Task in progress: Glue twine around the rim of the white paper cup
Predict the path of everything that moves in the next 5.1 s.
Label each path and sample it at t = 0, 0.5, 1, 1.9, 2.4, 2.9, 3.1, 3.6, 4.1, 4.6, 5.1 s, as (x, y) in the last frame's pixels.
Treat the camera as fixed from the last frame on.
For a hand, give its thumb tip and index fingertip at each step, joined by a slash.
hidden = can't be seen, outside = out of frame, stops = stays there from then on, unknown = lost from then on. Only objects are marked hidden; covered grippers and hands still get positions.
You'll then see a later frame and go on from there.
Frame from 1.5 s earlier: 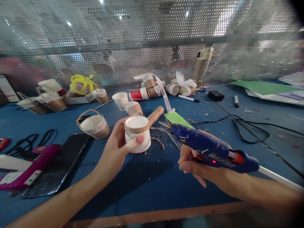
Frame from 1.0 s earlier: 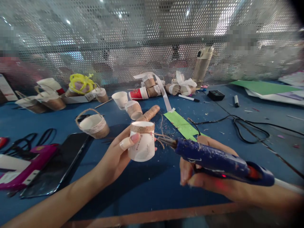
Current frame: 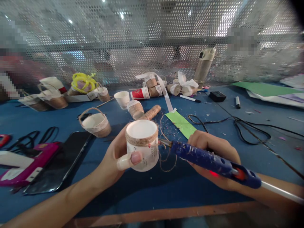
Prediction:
blue hot glue gun: (211, 163) (212, 174) (211, 169) (208, 166) (208, 165) (210, 178) (209, 168) (209, 177) (209, 168) (208, 167) (207, 173)
left hand: (142, 154)/(148, 126) (151, 154)/(150, 127) (149, 151)/(146, 129) (150, 151)/(142, 130) (146, 152)/(143, 129) (152, 156)/(148, 128) (150, 156)/(148, 128) (152, 159)/(153, 138) (149, 163)/(155, 139) (142, 161)/(153, 140) (149, 162)/(154, 136)
right hand: (191, 162)/(204, 164) (191, 165)/(208, 166) (191, 159)/(206, 163) (195, 164)/(207, 160) (197, 162)/(207, 160) (193, 159)/(210, 168) (193, 160)/(208, 161) (194, 161)/(210, 168) (195, 163)/(209, 163) (193, 160)/(209, 162) (191, 163)/(207, 165)

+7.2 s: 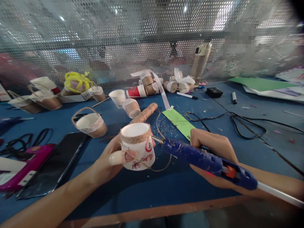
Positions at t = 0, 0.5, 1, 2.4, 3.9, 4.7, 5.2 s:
white paper cup with twine band: (137, 147) (145, 145) (147, 146) (151, 144) (149, 153) (150, 154) (149, 156)
blue hot glue gun: (207, 162) (206, 156) (194, 158) (191, 170) (191, 154) (189, 158) (191, 156)
left hand: (135, 155)/(148, 134) (151, 155)/(149, 131) (158, 154)/(152, 133) (160, 159)/(153, 131) (162, 160)/(156, 139) (162, 166)/(158, 140) (161, 163)/(158, 139)
right hand: (192, 154)/(206, 157) (184, 156)/(190, 157) (171, 177)/(175, 160) (194, 180)/(184, 167) (173, 162)/(178, 154) (175, 164)/(176, 156) (174, 162)/(178, 153)

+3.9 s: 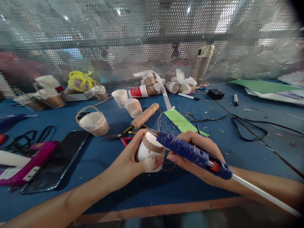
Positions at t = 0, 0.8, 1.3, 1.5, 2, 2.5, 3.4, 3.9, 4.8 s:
white paper cup with twine band: (151, 152) (152, 153) (151, 154) (152, 154) (153, 156) (154, 155) (153, 157) (155, 158) (140, 151)
blue hot glue gun: (192, 154) (191, 158) (192, 156) (192, 154) (191, 143) (190, 141) (189, 141) (189, 142) (204, 149)
left hand: (164, 159)/(158, 138) (163, 165)/(159, 139) (162, 162)/(160, 139) (162, 162)/(159, 141) (157, 164)/(161, 139) (163, 164)/(163, 141) (160, 166)/(161, 138) (163, 168)/(162, 140) (134, 161)/(153, 137)
right hand: (174, 162)/(179, 153) (176, 163)/(177, 155) (175, 161)/(179, 153) (174, 161)/(180, 152) (172, 155)/(178, 149) (171, 155)/(178, 149) (170, 156)/(178, 148) (172, 159)/(179, 150) (183, 156)/(190, 151)

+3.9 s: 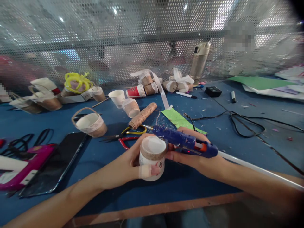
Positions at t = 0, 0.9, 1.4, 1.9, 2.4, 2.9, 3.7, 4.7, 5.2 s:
white paper cup with twine band: (152, 158) (136, 152) (134, 151) (136, 150) (137, 147) (139, 148) (139, 148) stops
blue hot glue gun: (185, 141) (200, 148) (198, 162) (201, 162) (201, 165) (200, 165) (201, 167) (201, 168) (201, 165)
left hand: (160, 168)/(160, 140) (130, 162)/(149, 137) (127, 161)/(147, 138) (134, 160)/(145, 131) (139, 157)/(142, 126) (139, 155)/(140, 125) (139, 158)/(146, 133) (135, 157)/(148, 136) (132, 159)/(145, 132)
right hand: (169, 159)/(176, 149) (180, 155)/(187, 150) (179, 164)/(188, 163) (183, 162)/(194, 160) (185, 157)/(197, 160) (185, 159)/(195, 158) (187, 163)/(198, 162) (187, 163)/(199, 160) (185, 160)/(198, 159)

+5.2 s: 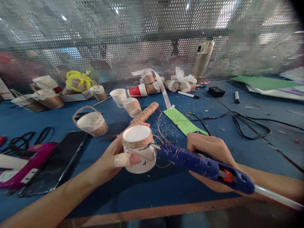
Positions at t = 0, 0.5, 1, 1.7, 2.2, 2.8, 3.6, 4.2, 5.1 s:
white paper cup with twine band: (139, 149) (140, 147) (140, 147) (139, 148) (141, 149) (147, 150) (154, 152) (151, 153) (150, 153)
blue hot glue gun: (205, 167) (205, 165) (206, 163) (206, 164) (206, 159) (205, 157) (196, 168) (211, 173) (202, 149)
left hand: (134, 160)/(147, 132) (138, 155)/(148, 124) (138, 157)/(149, 132) (141, 157)/(149, 132) (144, 155)/(151, 131) (152, 155)/(155, 137) (162, 158)/(157, 135) (164, 161)/(157, 136) (160, 154)/(156, 139)
right hand: (189, 162)/(203, 161) (190, 164)/(200, 162) (189, 161)/(199, 158) (190, 162)/(198, 162) (188, 156)/(198, 158) (178, 159)/(185, 154) (178, 163)/(184, 163) (186, 169)/(188, 168) (177, 153)/(182, 149)

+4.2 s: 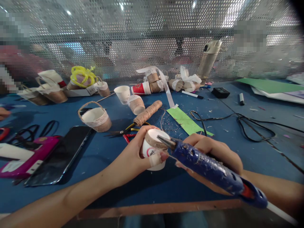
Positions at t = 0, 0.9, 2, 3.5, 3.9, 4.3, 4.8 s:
white paper cup with twine band: (155, 150) (153, 150) (155, 153) (159, 135) (160, 140) (160, 142) (162, 135)
blue hot glue gun: (216, 172) (207, 149) (200, 142) (195, 117) (191, 122) stops
left hand: (168, 158)/(161, 133) (164, 152)/(160, 136) (162, 159)/(162, 135) (160, 133)/(167, 122) (165, 141)/(167, 130) (165, 141)/(168, 132) (171, 138)/(168, 125)
right hand: (191, 167)/(193, 166) (181, 152)/(186, 148) (177, 151)/(183, 144) (175, 126)/(179, 125) (172, 135)/(178, 135) (173, 134)/(179, 132) (177, 130)/(183, 127)

